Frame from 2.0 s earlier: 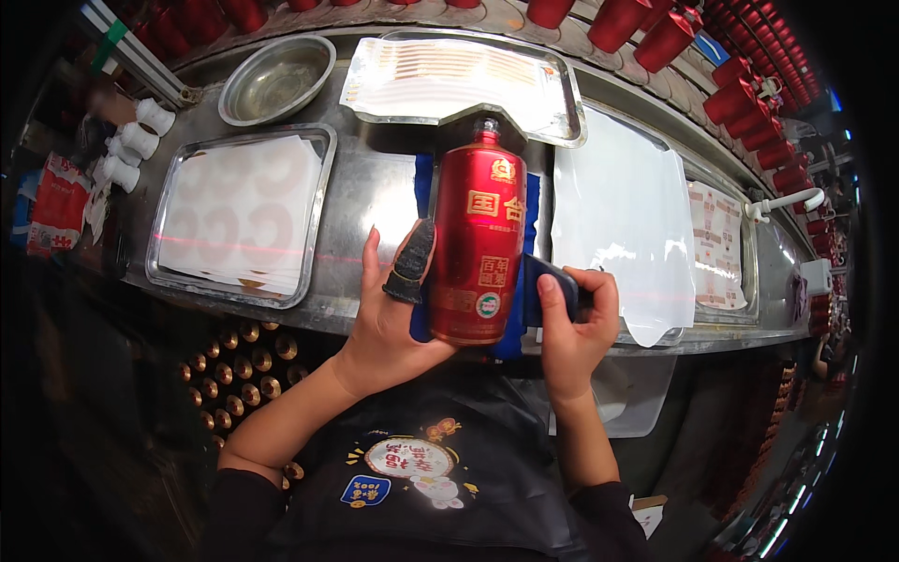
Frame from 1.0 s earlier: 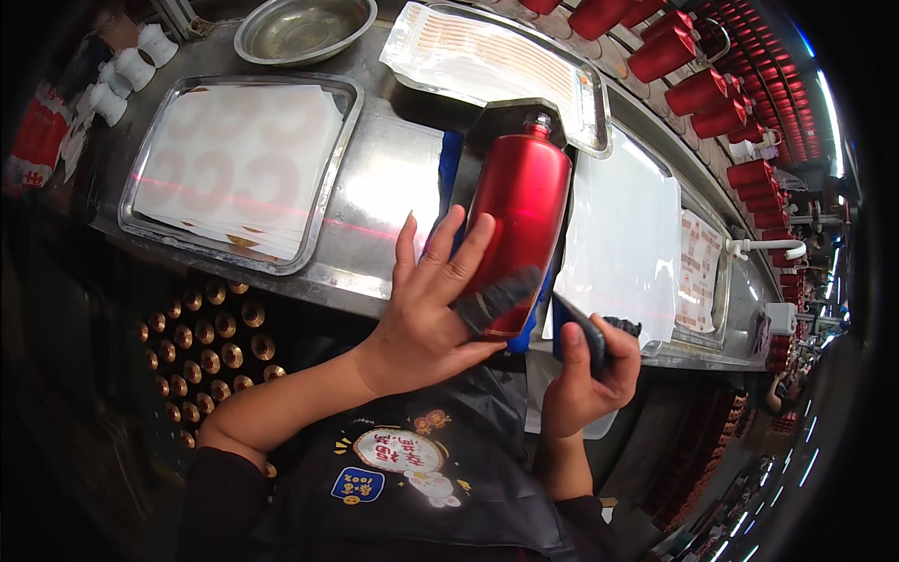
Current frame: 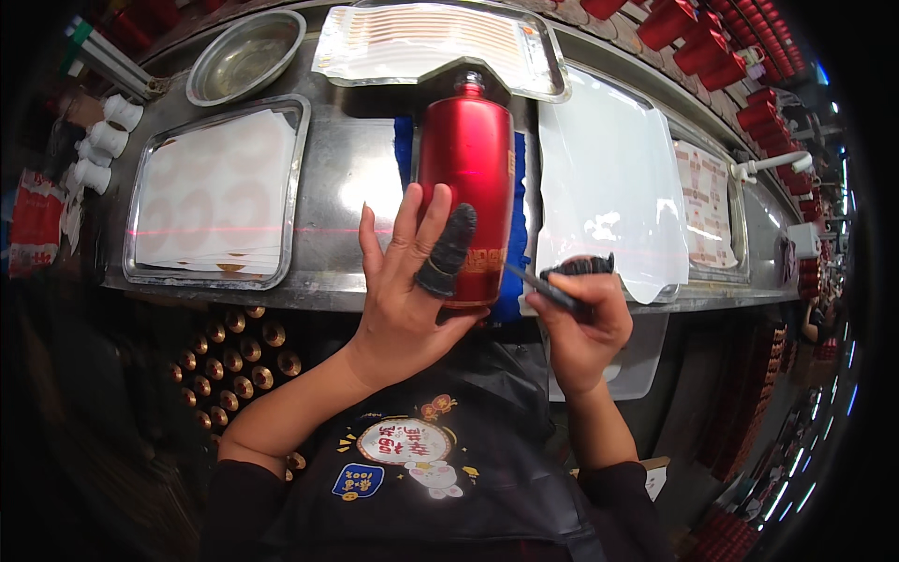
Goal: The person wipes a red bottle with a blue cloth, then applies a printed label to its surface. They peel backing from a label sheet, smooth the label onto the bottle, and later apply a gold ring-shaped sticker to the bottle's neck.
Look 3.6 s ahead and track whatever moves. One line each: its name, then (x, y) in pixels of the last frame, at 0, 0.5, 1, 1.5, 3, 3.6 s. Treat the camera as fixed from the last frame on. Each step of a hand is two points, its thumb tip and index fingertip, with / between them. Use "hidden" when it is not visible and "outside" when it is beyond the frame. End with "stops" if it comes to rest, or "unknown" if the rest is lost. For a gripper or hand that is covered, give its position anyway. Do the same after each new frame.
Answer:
red bottle with gold lettering: (465, 197) (467, 196) (468, 204) (467, 203) (421, 293) (265, 464)
dark blue squeegee: (545, 291) (489, 231) (532, 94) (480, 339) hidden hidden
left hand: (471, 302)/(454, 214) (485, 317)/(419, 195) (463, 309)/(439, 225) (469, 313)/(444, 213) (343, 150)/(356, 136) (266, 462)/(263, 471)
right hand: (509, 313)/(534, 291) (494, 226)/(508, 206) (510, 138)/(525, 117) (488, 319)/(494, 310) (442, 376)/(485, 261) (271, 394)/(211, 319)

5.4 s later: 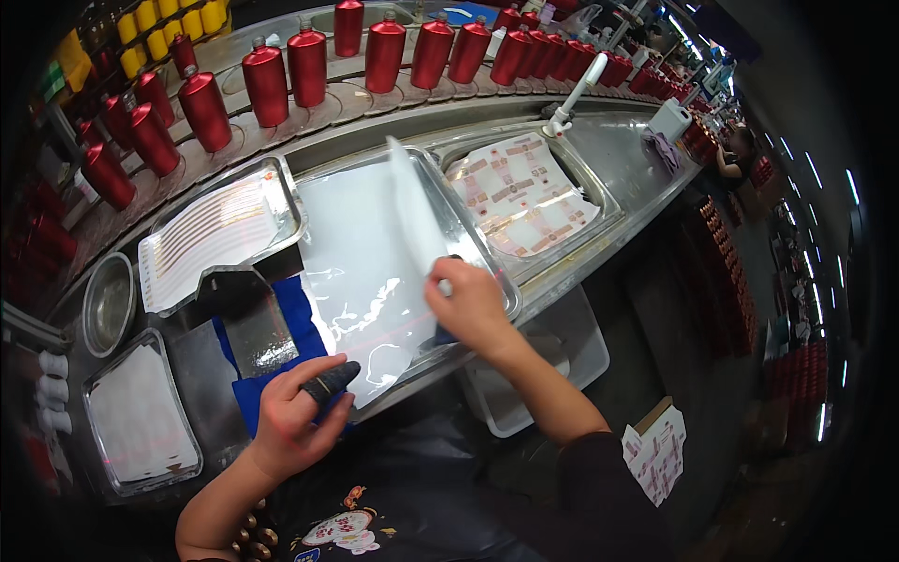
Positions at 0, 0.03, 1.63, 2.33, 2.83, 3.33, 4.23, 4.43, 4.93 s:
dark blue squeegee: (444, 334) (449, 337) (562, 392) (537, 236) (534, 237) stops
blank white backing paper: (386, 267) (377, 259) (574, 356) hidden hidden hidden hidden hidden hidden
left hand: (339, 401)/(337, 378) (357, 396)/(357, 371) (413, 282)/(419, 259) (489, 195)/(479, 193) (456, 196)/(443, 208) (458, 187)/(449, 193) (501, 155)/(489, 162) (515, 141)/(499, 160) (487, 185)/(480, 183)
right hand: (439, 284)/(443, 283) (412, 291)/(416, 288) (570, 370)/(570, 372) (549, 203)/(550, 194) (545, 207)/(547, 199) (543, 207)/(546, 199) (542, 209)/(544, 203) stops

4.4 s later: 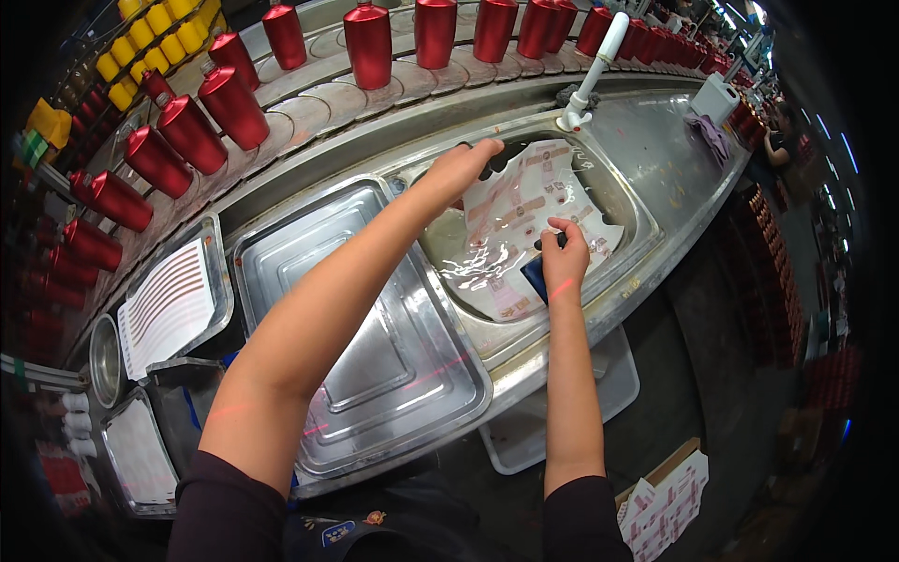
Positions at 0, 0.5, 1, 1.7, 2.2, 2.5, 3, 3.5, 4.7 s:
dark blue squeegee: (535, 277) (529, 275) (527, 273) (536, 266) (538, 283) (531, 286) (536, 261) (494, 281) (527, 387)
stack of pink and gold label sheets: (523, 225) (531, 222) (531, 226) (532, 199) (453, 206) (379, 296) (356, 322) (306, 355) (321, 327)
left hand: (495, 145)/(485, 167) (472, 201)/(468, 196) (482, 209)/(479, 205) (530, 145)/(535, 148) (395, 144)/(408, 131) (301, 328)/(309, 313) (302, 362)/(305, 349) (290, 413)/(294, 392) (487, 332)/(460, 320)
right hand: (545, 232)/(549, 221) (542, 235)/(546, 223) (544, 231)/(547, 221) (552, 229)/(556, 223) (515, 238)/(506, 253) (500, 270)/(487, 249) (494, 234)/(474, 196) (445, 254)/(425, 219) (496, 336)/(484, 325)

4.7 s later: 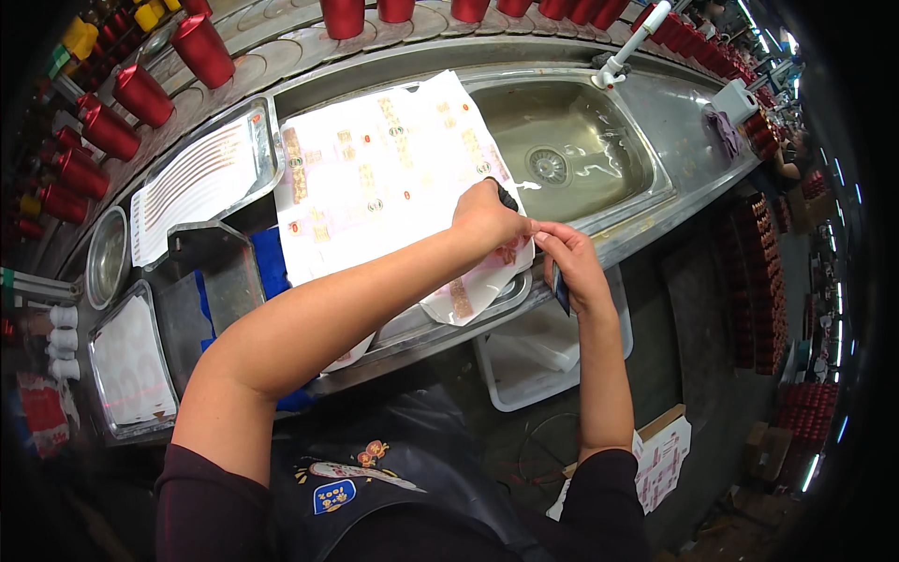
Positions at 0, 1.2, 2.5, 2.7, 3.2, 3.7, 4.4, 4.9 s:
dark blue squeegee: (559, 288) (564, 289) (567, 274) (565, 223) (555, 183) (470, 186) (554, 178) (534, 162)
stack of pink and gold label sheets: (393, 190) (390, 197) (397, 198) (420, 215) (408, 209) (372, 222) (377, 207) (388, 209)
left hand: (533, 227)/(507, 216) (534, 238)/(509, 228) (443, 226)/(450, 197) (411, 209)/(410, 178) (249, 144)/(251, 117) (183, 78)/(183, 71) (145, 91)/(146, 88) (212, 95)/(214, 62)
right hand: (537, 235)/(524, 226) (536, 242)/(523, 226) (549, 224)/(539, 208) (558, 184)/(550, 172) (560, 159)/(573, 152) (410, 141)/(411, 168) (540, 143)/(534, 153) (521, 122)/(518, 124)

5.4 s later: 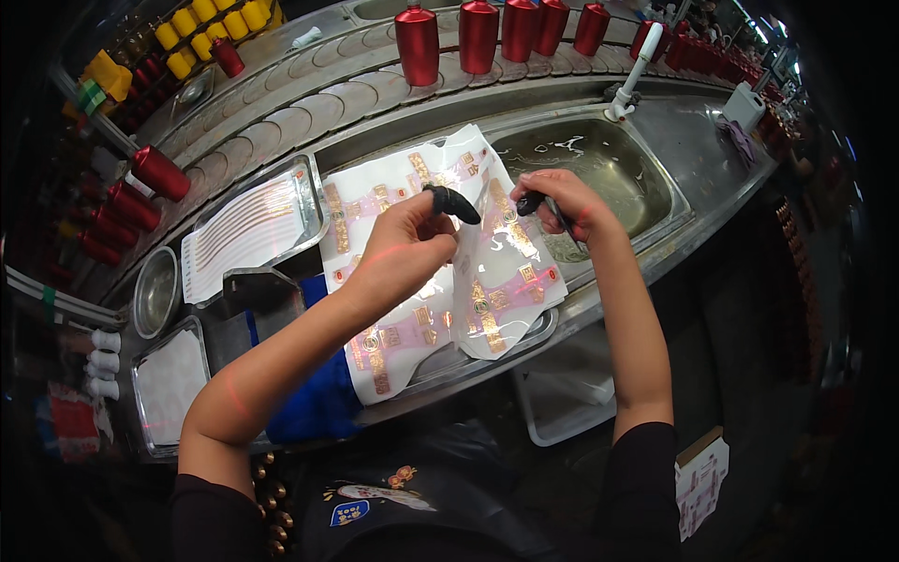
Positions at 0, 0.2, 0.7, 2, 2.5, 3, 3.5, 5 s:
dark blue squeegee: (565, 222) (570, 247) (588, 316) (594, 294) (580, 218) (564, 210) (490, 182) (583, 309)
stack of pink and gold label sheets: (438, 267) (427, 239) (433, 235) (432, 243) (445, 254) (434, 252) (436, 261) (429, 242)
left hand: (447, 250)/(468, 225) (475, 271)/(492, 262) (550, 275)/(527, 279) (498, 273)/(494, 272) (309, 220)/(302, 212) (273, 246)/(271, 239) (266, 248)/(265, 242) (559, 290)/(532, 281)
right hand: (528, 188)/(523, 201) (543, 202)/(539, 206) (560, 267)/(547, 260) (566, 251)/(558, 242) (561, 183)/(553, 197) (557, 168)/(557, 166) (445, 134)/(440, 153) (556, 265)/(543, 257)

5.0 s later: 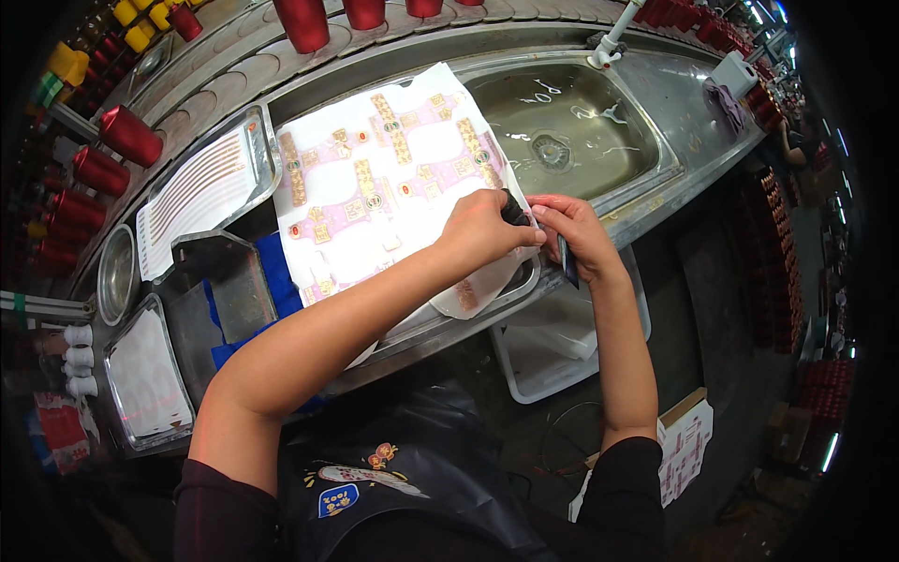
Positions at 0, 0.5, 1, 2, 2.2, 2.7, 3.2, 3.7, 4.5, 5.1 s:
dark blue squeegee: (567, 261) (568, 263) (565, 262) (564, 261) (565, 261) (565, 261) (567, 263) (561, 184) (568, 176) (432, 229)
stack of pink and gold label sheets: (393, 190) (394, 189) (396, 187) (392, 188) (392, 189) (392, 189) (394, 187) (417, 196) (407, 207) (390, 216)
left hand: (541, 239)/(510, 230) (534, 239)/(513, 232) (538, 231)/(515, 229) (525, 201)/(512, 227) (522, 203)/(512, 229) (519, 204)/(512, 227) (506, 211)/(496, 222) (414, 206)/(412, 208) (281, 203)/(282, 195) (273, 198)/(286, 192)
right hand: (536, 212)/(522, 204) (536, 214)/(520, 203) (534, 210)/(518, 198) (532, 214)/(517, 204) (531, 212)/(517, 205) (530, 215)/(516, 206) (532, 213)/(519, 198) (562, 149)/(572, 148) (572, 140)/(579, 144) (360, 175)/(362, 190)

